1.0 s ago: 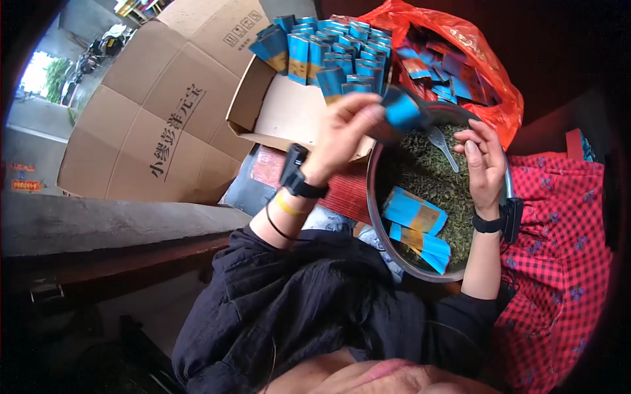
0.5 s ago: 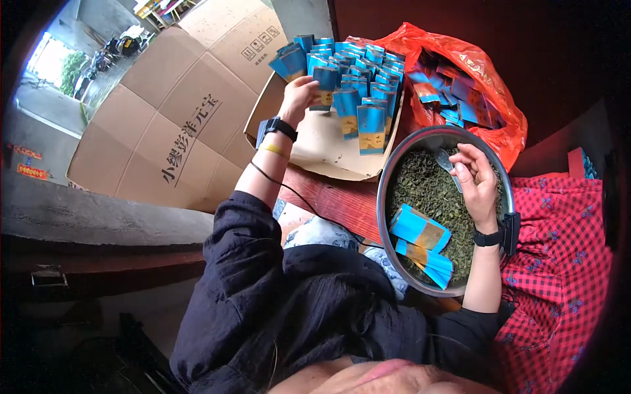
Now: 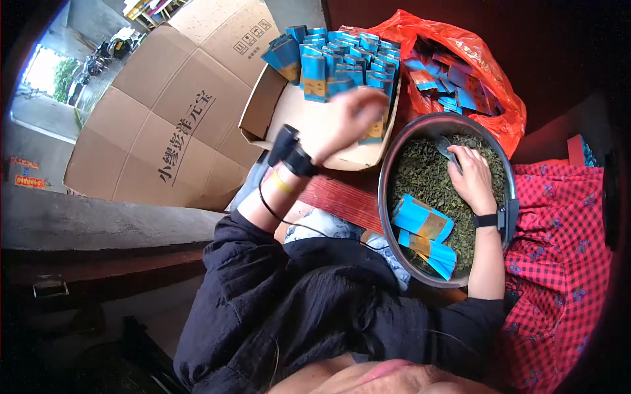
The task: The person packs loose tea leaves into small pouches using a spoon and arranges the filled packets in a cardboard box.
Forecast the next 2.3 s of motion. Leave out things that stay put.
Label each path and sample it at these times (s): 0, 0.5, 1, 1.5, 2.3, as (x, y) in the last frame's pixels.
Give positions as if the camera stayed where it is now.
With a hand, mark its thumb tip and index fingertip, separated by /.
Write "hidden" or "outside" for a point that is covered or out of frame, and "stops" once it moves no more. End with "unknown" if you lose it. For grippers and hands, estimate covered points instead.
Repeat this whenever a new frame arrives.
clear plastic spoon: (449, 153) (439, 160) (450, 158) (443, 166) hidden
flat empty blue and gold pouch: (424, 220) (429, 229) (448, 194) (442, 193) (428, 202)
left hand: (380, 112)/(384, 100) (414, 226)/(428, 211) (435, 179)/(435, 178) (430, 178)/(432, 174) (430, 191)/(434, 183)
right hand: (453, 163)/(454, 151) (446, 174)/(442, 163) (459, 159)/(459, 158) (487, 169)/(489, 120) (322, 264)/(268, 260)

